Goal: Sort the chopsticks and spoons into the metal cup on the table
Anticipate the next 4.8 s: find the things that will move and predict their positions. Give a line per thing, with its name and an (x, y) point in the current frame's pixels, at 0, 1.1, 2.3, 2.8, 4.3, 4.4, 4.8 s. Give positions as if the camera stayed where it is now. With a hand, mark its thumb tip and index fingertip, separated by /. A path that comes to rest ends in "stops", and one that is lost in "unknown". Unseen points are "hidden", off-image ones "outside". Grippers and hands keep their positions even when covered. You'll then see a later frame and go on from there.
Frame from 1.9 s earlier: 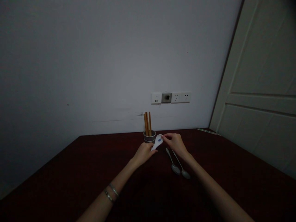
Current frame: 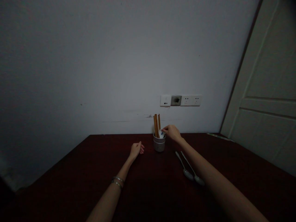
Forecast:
left hand: (141, 141)/(144, 148) (141, 141)/(143, 148) (142, 142)/(144, 148) (142, 142)/(144, 147) (183, 163)/(186, 165) (183, 164)/(186, 166) (183, 165)/(183, 167)
right hand: (162, 130)/(163, 131) (162, 133)/(164, 134) (186, 142)/(185, 144) (191, 147)/(188, 148) stops

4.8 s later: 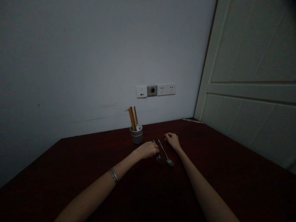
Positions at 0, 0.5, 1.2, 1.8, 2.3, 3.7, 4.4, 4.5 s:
shorter metal spoon: (158, 154) (158, 142) (136, 131) (140, 137) (141, 138) (136, 118) (134, 126) (134, 126)
left hand: (157, 153)/(158, 155) (156, 144)/(158, 142) (137, 134)/(136, 133) (141, 140)/(140, 140) (142, 143)/(142, 143) (124, 139)/(126, 144) stops
right hand: (166, 135)/(164, 137) (166, 135)/(164, 137) (166, 135)/(164, 137) (155, 126)/(154, 126) (142, 127)/(142, 129) (136, 110)/(137, 112) (133, 120)/(134, 121) (133, 120)/(135, 121)

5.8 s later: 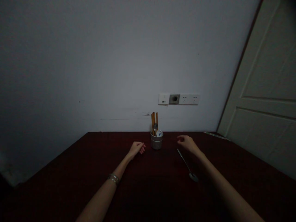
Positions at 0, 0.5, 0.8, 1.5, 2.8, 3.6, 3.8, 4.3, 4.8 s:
long-handled metal spoon: (188, 168) (188, 167) (188, 166) (188, 166) (175, 161) (167, 139) (166, 139) (176, 134) (173, 136)
left hand: (144, 143)/(145, 148) (145, 143)/(145, 148) (145, 143)/(145, 148) (145, 144)/(145, 148) (164, 138)/(163, 142) (151, 127)/(151, 128) (151, 127)/(151, 128) (158, 133)/(158, 139) (173, 155)/(171, 161)
right hand: (179, 143)/(177, 139) (183, 155)/(180, 149) (184, 159)/(181, 153) (183, 160)/(180, 153) (169, 154)/(163, 149) (158, 147)/(156, 141) (163, 142)/(162, 139) (175, 134)/(173, 133) (173, 133)/(169, 134)

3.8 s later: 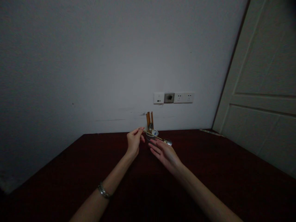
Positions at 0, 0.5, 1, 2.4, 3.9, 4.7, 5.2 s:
long-handled metal spoon: (159, 138) (168, 133) (166, 135) (150, 139) (144, 123) (148, 127) (147, 127)
left hand: (144, 128)/(145, 128) (151, 133)/(152, 138) (166, 154)/(165, 160) (150, 134)/(150, 137) (143, 119)/(144, 122) (147, 127)/(147, 128) (147, 128)/(147, 129)
right hand: (156, 142)/(156, 139) (168, 133)/(166, 132) (166, 133)/(162, 133) (159, 141)/(155, 143) (166, 151)/(162, 151) stops

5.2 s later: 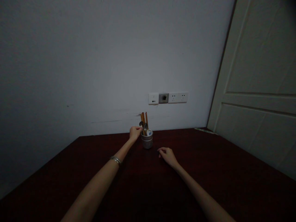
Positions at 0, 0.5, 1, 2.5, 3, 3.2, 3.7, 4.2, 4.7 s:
left hand: (142, 128)/(143, 129) (143, 128)/(143, 130) (143, 130)/(142, 131) (125, 146)/(127, 148) stops

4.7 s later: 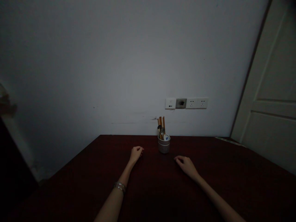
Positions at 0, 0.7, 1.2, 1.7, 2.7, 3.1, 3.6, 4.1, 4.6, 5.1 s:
white ceramic soup spoon: (166, 138) (166, 138) (166, 138) (166, 138) (166, 137) (162, 134) (155, 135) (154, 136) (154, 136) (151, 134)
shorter metal spoon: (163, 132) (163, 132) (163, 132) (163, 132) (162, 131) (158, 127) (151, 129) (150, 129) (150, 130) (146, 128)
long-handled metal spoon: (160, 131) (160, 131) (160, 131) (160, 131) (160, 130) (156, 126) (148, 127) (147, 128) (147, 128) (144, 127)
metal cup: (164, 146) (164, 146) (164, 146) (164, 145) (163, 144) (159, 141) (152, 143) (151, 143) (151, 143) (149, 142)
left hand: (142, 149)/(144, 151) (142, 149)/(144, 150) (142, 148)/(144, 150) (142, 149)/(144, 151) (142, 149)/(144, 151) (142, 146)/(144, 147) (153, 141)/(150, 132) (155, 141)/(152, 134) (155, 142)/(151, 134) (152, 139)/(148, 134)
right hand: (177, 159)/(174, 161) (169, 147)/(176, 137) (165, 144)/(172, 135) (163, 145)/(165, 137) (162, 144)/(164, 137) (158, 141)/(160, 134) (152, 144)/(153, 135) (152, 144)/(152, 135) (151, 146)/(152, 136) (154, 150)/(158, 139)

